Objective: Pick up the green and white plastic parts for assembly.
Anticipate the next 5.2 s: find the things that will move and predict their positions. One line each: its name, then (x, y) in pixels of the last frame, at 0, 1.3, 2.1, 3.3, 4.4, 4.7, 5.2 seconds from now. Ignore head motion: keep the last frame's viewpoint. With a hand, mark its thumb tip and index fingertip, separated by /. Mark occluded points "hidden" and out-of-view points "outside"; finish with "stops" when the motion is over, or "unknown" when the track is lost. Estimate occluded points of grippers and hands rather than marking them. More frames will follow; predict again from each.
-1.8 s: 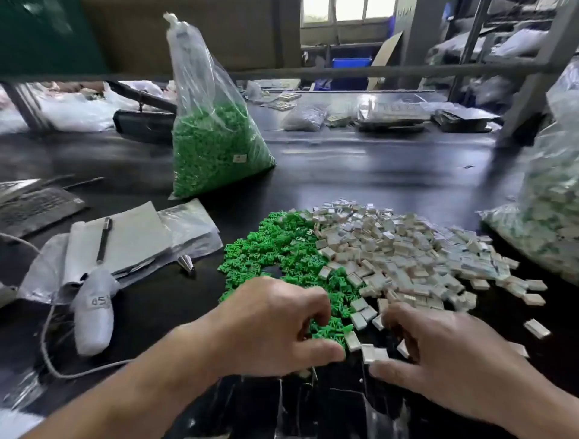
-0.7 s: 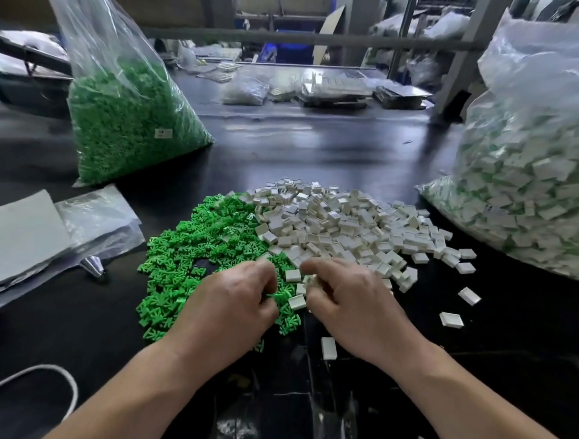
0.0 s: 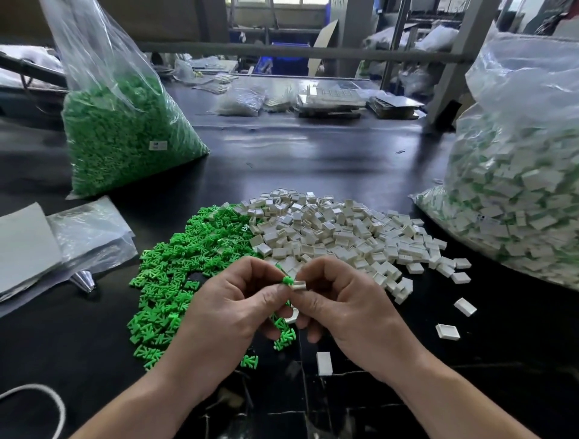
green plastic clip: (288, 281) (287, 279) (289, 296) hidden (295, 294) (294, 301) (291, 302)
white plastic housing: (299, 285) (297, 280) (297, 297) hidden (301, 296) (300, 303) (297, 312)
left hand: (288, 291)/(289, 288) (283, 290)/(287, 279) (296, 290)/(312, 287) (258, 258)/(310, 313) (295, 305)/(303, 287) (297, 306)/(302, 298) (292, 313)/(298, 302)
right hand: (290, 294)/(293, 288) (299, 291)/(291, 274) (296, 299)/(299, 319) (244, 336)/(243, 341) (296, 295)/(300, 305) (293, 302)/(298, 315) (290, 305)/(298, 321)

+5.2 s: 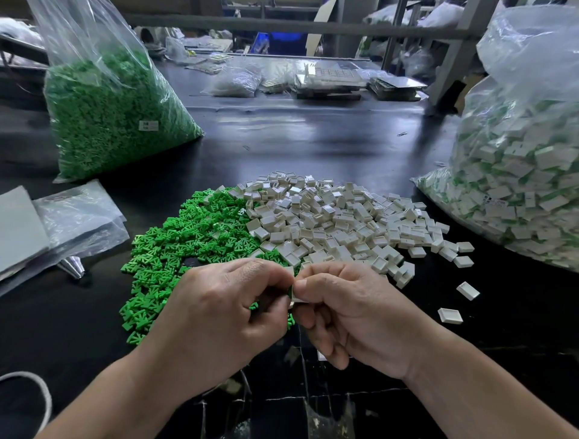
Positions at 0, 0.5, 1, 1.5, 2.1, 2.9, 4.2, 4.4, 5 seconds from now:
green plastic clip: (290, 287) (287, 288) (284, 289) (324, 272) hidden hidden hidden hidden hidden
white plastic housing: (297, 297) (298, 299) (290, 294) (334, 272) hidden hidden hidden hidden hidden
white plastic housing: (322, 356) (322, 356) (322, 356) (322, 356) (313, 317) (304, 275) (298, 268) stops
left hand: (291, 298)/(297, 286) (293, 299)/(295, 291) (281, 288)/(284, 283) (273, 274)/(265, 272) (293, 312)/(275, 290) (273, 266)/(272, 278) (286, 269)/(283, 271) (282, 266)/(281, 269) (279, 266)/(284, 275)
right hand: (289, 290)/(297, 306) (287, 293)/(297, 309) (282, 283)/(289, 303) (326, 281)/(320, 267) (300, 311)/(306, 307) (294, 282)/(291, 264) (296, 278)/(290, 285) (299, 272)/(294, 285) (298, 270)/(290, 284)

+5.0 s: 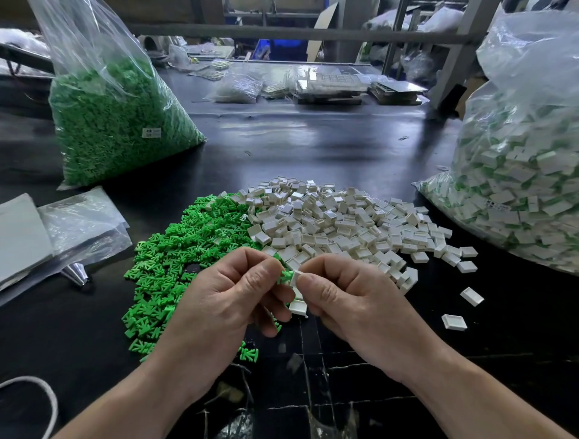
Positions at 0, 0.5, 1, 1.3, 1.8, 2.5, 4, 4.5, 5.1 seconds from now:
green plastic clip: (286, 275) (286, 287) (288, 287) hidden hidden hidden hidden hidden hidden
white plastic housing: (297, 275) (296, 287) (296, 288) (289, 282) hidden hidden hidden hidden hidden
white plastic housing: (299, 308) hidden hidden hidden hidden hidden hidden (303, 310) (307, 283)
left hand: (280, 273)/(286, 281) (285, 274)/(311, 276) (294, 275)/(307, 277) (289, 268)/(305, 270) (257, 249)/(319, 309) (252, 234)/(311, 292) (294, 315)/(267, 291) (284, 325)/(279, 308) (281, 284)/(288, 268)
right hand: (299, 276)/(291, 291) (299, 286)/(304, 305) (298, 287)/(298, 301) (286, 281)/(270, 296) (237, 335)/(241, 358) (238, 323)/(246, 346) (294, 302)/(298, 280) (285, 308)/(299, 298) (302, 279)/(289, 275)

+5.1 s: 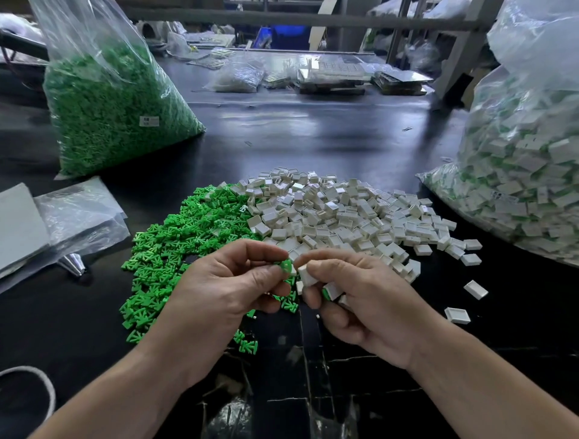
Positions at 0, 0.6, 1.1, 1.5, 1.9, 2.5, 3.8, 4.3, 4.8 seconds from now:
green plastic clip: (286, 266) (282, 259) (287, 261) (291, 268) (291, 272) hidden (299, 278) hidden hidden
white plastic housing: (308, 275) (309, 265) (304, 275) (299, 272) (296, 272) (290, 273) (309, 280) hidden hidden
left hand: (281, 276)/(289, 260) (281, 271)/(290, 244) (284, 263)/(283, 260) (284, 268)/(288, 268) (283, 271)/(290, 276) (286, 255)/(288, 270) (300, 282)/(298, 275) (303, 321)/(281, 288) (288, 290)/(283, 289)
right hand: (302, 272)/(289, 267) (302, 276)/(295, 262) (297, 277)/(294, 277) (293, 278)/(283, 280) (300, 271)/(284, 272) (294, 259)/(284, 273) (302, 276)/(301, 290) (307, 270)/(315, 237) (296, 279)/(311, 269)

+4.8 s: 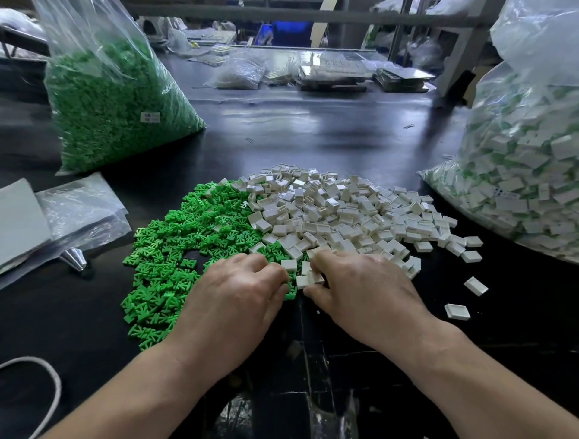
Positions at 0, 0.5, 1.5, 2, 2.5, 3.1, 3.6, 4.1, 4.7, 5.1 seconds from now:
green plastic clip: hidden (289, 256) (292, 253) (290, 253) (293, 256) (292, 262) (291, 272) hidden hidden hidden
white plastic housing: (315, 277) (318, 258) (327, 263) (314, 260) (301, 257) (297, 262) (298, 272) (291, 273) hidden hidden
left hand: (289, 285)/(284, 285) (290, 270)/(293, 258) (287, 266)/(292, 251) (286, 262)/(288, 250) (286, 264)/(291, 254) (290, 266)/(291, 261) (295, 262)/(315, 258) (294, 256)/(309, 260) (258, 234)/(319, 290) (263, 236)/(318, 295)
right hand: (297, 275)/(312, 265) (317, 252)/(316, 260) (317, 241)/(321, 257) (306, 258)/(308, 260) (301, 267)/(292, 266) (303, 263)/(292, 268) (301, 271)/(281, 283) (295, 266)/(279, 290) (245, 321)/(238, 337) (250, 316)/(240, 331)

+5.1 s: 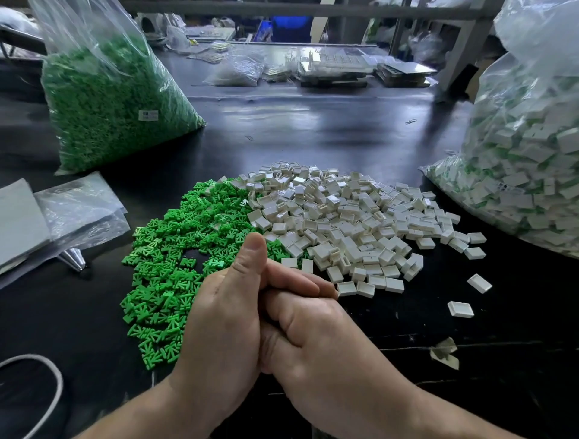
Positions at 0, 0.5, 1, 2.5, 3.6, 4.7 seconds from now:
green plastic clip: hidden hidden hidden (288, 262) (290, 257) (266, 254)
white plastic housing: hidden hidden hidden (322, 267) (306, 260) (300, 263)
left hand: (261, 234)/(318, 294) (275, 227)/(317, 268) (271, 252)/(268, 227) (288, 274)/(299, 252) (287, 255)/(287, 264) (266, 262)/(272, 249)
right hand: (249, 315)/(239, 331) (240, 306)/(238, 329) (302, 274)/(299, 277) (313, 272)/(304, 260) (303, 264)/(302, 263) (299, 260)/(296, 275)

